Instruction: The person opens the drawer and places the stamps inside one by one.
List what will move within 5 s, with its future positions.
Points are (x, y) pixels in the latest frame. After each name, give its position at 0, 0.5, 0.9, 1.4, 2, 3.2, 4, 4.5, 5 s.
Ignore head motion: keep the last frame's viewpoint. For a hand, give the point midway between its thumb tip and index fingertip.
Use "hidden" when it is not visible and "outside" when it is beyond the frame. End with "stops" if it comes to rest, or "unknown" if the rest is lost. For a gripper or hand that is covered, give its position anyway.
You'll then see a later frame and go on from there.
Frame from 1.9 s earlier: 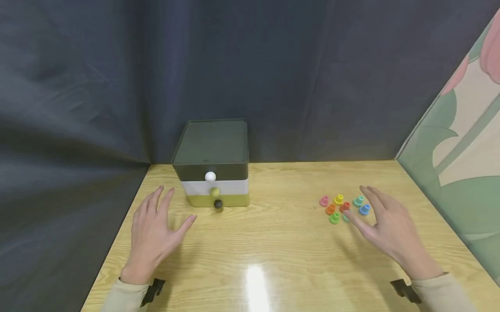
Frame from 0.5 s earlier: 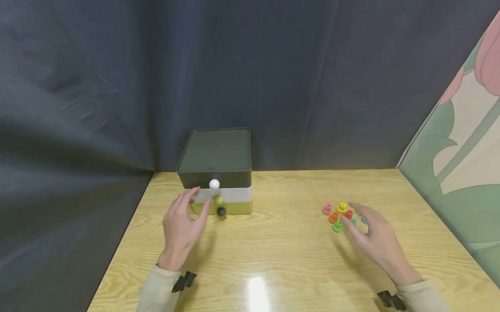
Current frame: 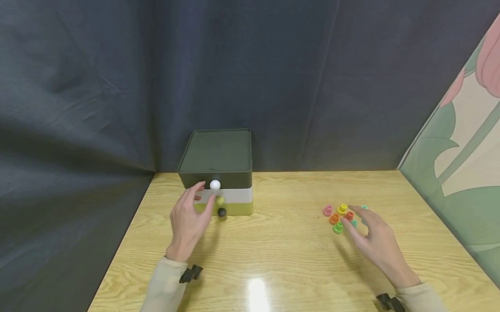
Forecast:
dark green drawer with white knob: (216, 180) (216, 180) (216, 180) (216, 183) (215, 191) (212, 205) stops
left hand: (216, 190) (222, 187) (222, 186) (222, 190) (221, 197) (216, 213) (178, 193) (178, 187) (181, 187)
right hand: (351, 215) (352, 216) (351, 216) (350, 216) (349, 218) (348, 219) (349, 222) (346, 224) (346, 226)

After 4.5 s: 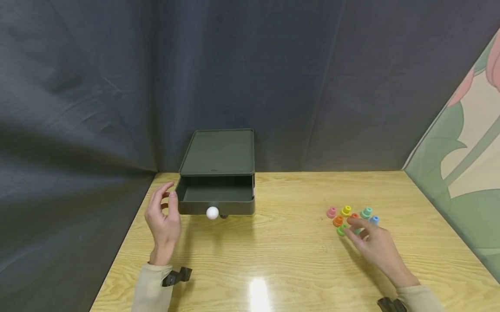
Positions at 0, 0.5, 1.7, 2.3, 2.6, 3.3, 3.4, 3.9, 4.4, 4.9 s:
bright green stamp: (342, 230) (342, 230) (342, 230) (339, 230) (339, 228) (335, 219) (334, 217) (330, 213) (325, 207) (315, 201)
right hand: (351, 226) (350, 229) (349, 229) (347, 228) (347, 227) (343, 218) (341, 216) (337, 210) (331, 204) (320, 199)

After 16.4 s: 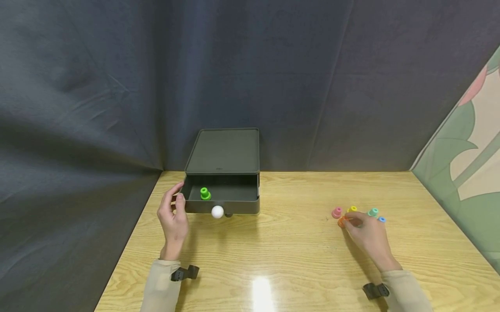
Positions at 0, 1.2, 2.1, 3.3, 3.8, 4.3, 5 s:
orange stamp: (343, 221) (342, 215) (333, 205) (318, 195) (309, 193) (298, 188) (280, 184)
right hand: (350, 220) (350, 213) (340, 202) (325, 193) (316, 190) (305, 186) (288, 182)

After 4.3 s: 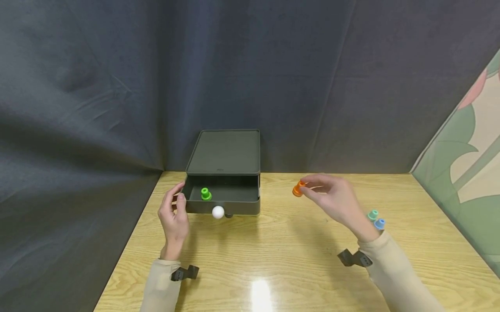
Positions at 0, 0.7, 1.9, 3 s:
orange stamp: (298, 189) (281, 185) (247, 183) (230, 188)
right hand: (305, 187) (288, 183) (253, 181) (234, 187)

